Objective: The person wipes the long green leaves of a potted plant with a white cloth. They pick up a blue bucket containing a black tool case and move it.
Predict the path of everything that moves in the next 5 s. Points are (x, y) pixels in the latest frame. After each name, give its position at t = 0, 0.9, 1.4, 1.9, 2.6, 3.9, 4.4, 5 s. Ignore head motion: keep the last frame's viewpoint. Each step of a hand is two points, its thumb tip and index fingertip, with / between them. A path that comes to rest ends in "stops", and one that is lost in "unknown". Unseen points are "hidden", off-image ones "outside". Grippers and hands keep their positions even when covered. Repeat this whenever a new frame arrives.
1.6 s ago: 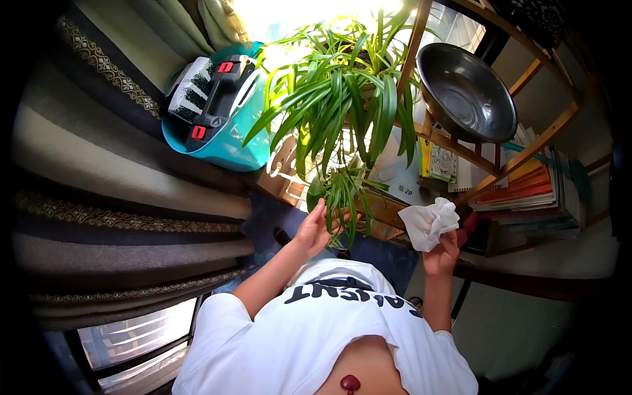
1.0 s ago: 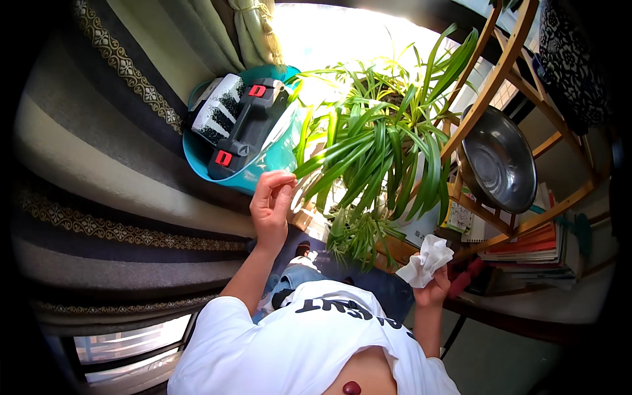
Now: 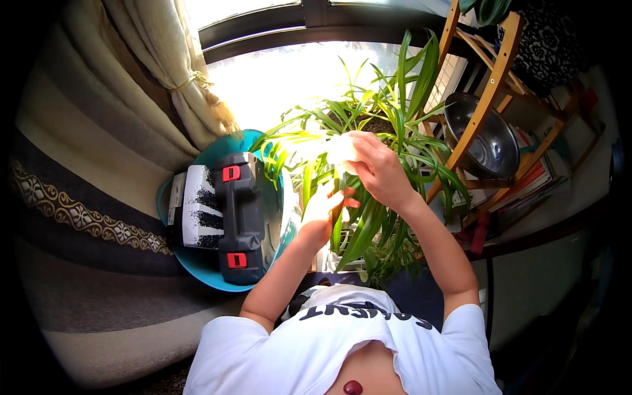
white cloth: (341, 150) (364, 229) (397, 241) (422, 246) (434, 237) (379, 134) (381, 138) (378, 154)
left hand: (338, 192)/(345, 181) (292, 164)/(300, 149) (326, 127)/(322, 115) (377, 113)/(374, 111) (421, 102)/(413, 85) (364, 161)/(368, 131) (330, 187)/(376, 128) (346, 144)/(378, 151)
right hand: (354, 160)/(348, 145) (379, 226)/(365, 216) (409, 236)/(402, 224) (435, 244)/(431, 232) (446, 236)/(443, 217) (378, 161)/(369, 136) (383, 149)/(381, 126) (383, 170)/(380, 150)

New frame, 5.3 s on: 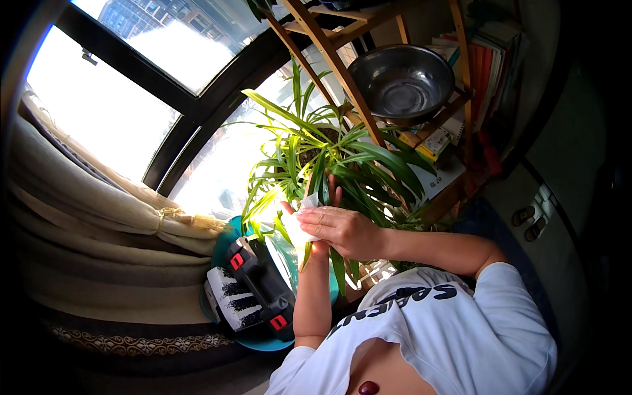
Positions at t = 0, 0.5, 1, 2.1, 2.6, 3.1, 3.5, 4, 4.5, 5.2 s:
white cloth: (301, 219) (310, 223) (315, 263) (327, 266) (325, 148) (306, 177) (316, 204) (364, 201) (421, 180) (335, 184)
left hand: (279, 200)/(314, 174) (292, 199)/(311, 175) (303, 198)/(312, 171) (302, 197)/(308, 170) (271, 203)/(280, 173) (269, 197)/(306, 164) (274, 195)/(309, 160) (314, 197)/(345, 174) (338, 175)/(352, 158) (318, 197)/(347, 173)
right hand: (322, 234)/(302, 225) (328, 235)/(312, 230) (335, 277)/(315, 278) (352, 272)/(331, 274) (337, 150)/(319, 136) (320, 196)/(298, 184) (321, 239)/(301, 227) (389, 214)/(371, 199) (419, 176)/(408, 170) (346, 193)/(332, 185)

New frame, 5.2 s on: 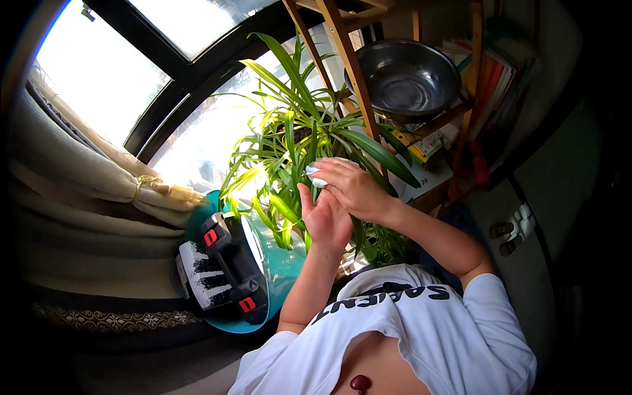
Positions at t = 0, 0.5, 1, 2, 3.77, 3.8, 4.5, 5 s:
white cloth: (319, 173) (373, 249) (451, 172) (329, 120) (348, 162) (348, 160) (367, 182) (350, 192)
left hand: (300, 184)/(333, 163) (315, 175)/(328, 150) (354, 154)/(350, 146) (371, 187)/(357, 149) (312, 174)/(336, 146) (312, 174)/(337, 146) (316, 179)/(341, 157) (310, 191)/(337, 158)
right hand: (330, 183)/(317, 173) (389, 243)/(372, 233) (475, 145)/(452, 132) (352, 125)/(328, 114) (352, 181)/(338, 167) (352, 179)/(338, 165) (363, 169)/(353, 158) (365, 203)/(348, 188)

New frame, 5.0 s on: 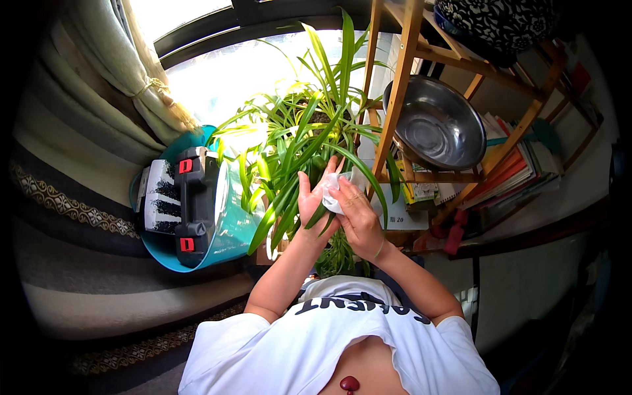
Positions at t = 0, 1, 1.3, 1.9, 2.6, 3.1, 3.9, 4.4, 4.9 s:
white cloth: (335, 193) (333, 204) (336, 225) (376, 226) (336, 172) (346, 241) (373, 247) (349, 127) (345, 208)
left hand: (299, 171)/(339, 157) (302, 172)/(340, 155) (322, 167)/(351, 154) (349, 184)/(352, 171) (309, 171)/(349, 168) (317, 166)/(357, 167) (321, 171)/(333, 159) (305, 169)/(337, 155) (295, 174)/(338, 157)
right hand: (342, 210)/(335, 189) (342, 225)/(332, 199) (341, 245)/(329, 225) (395, 200)/(375, 193) (347, 185)/(339, 167) (360, 243)/(343, 229) (387, 233)/(369, 227) (362, 136)/(352, 112) (357, 229)/(339, 212)

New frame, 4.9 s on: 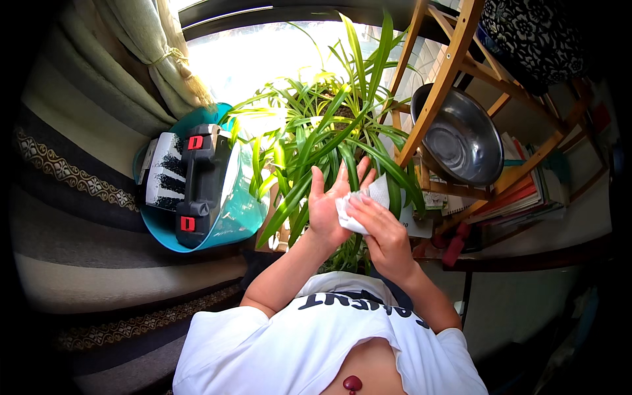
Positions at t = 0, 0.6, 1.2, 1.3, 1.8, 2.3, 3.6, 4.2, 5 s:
white cloth: (359, 207) (443, 250) (431, 253) (430, 253) (425, 255) (423, 254) (397, 257) (329, 89) (351, 98)
left hand: (312, 166)/(356, 154) (250, 141)/(310, 134) (311, 133)/(313, 115) (300, 119)/(308, 104) (312, 126)/(314, 122) (315, 148)/(321, 129) (277, 167)/(279, 145) (271, 153)/(286, 154) (298, 146)/(314, 124)
right hand: (368, 230)/(353, 211) (470, 244)/(461, 231) (461, 243)/(453, 232) (460, 243)/(453, 231) (455, 245)/(446, 234) (451, 243)/(441, 233) (427, 236)/(409, 230) (351, 78)/(343, 66) (369, 86)/(365, 74)

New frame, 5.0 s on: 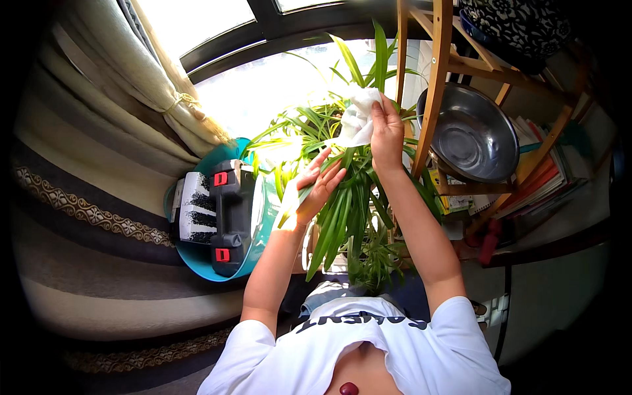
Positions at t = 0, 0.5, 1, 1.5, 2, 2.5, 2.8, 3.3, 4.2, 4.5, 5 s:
white cloth: (359, 118) (337, 150) (337, 164) (314, 180) (278, 234) (333, 147) (306, 121) (302, 152) (276, 230) (313, 206) (337, 192)
left hand: (317, 172)/(330, 148) (311, 164)/(332, 143) (297, 153)/(332, 146) (308, 162)/(326, 149) (285, 155)/(303, 141) (289, 165)/(297, 161) (277, 166)/(295, 161) (271, 176)/(299, 169) (267, 183)/(299, 175) (266, 191)/(306, 190) (292, 201)/(325, 194)
right hand: (375, 103)/(369, 91) (349, 159)/(346, 146) (346, 173)/(339, 157) (320, 193)/(315, 177) (294, 240)/(281, 225) (357, 134)/(345, 125) (309, 119)/(307, 113) (309, 155)/(314, 156) (286, 250)/(273, 238) (348, 211)/(334, 189) (335, 224)/(331, 205)

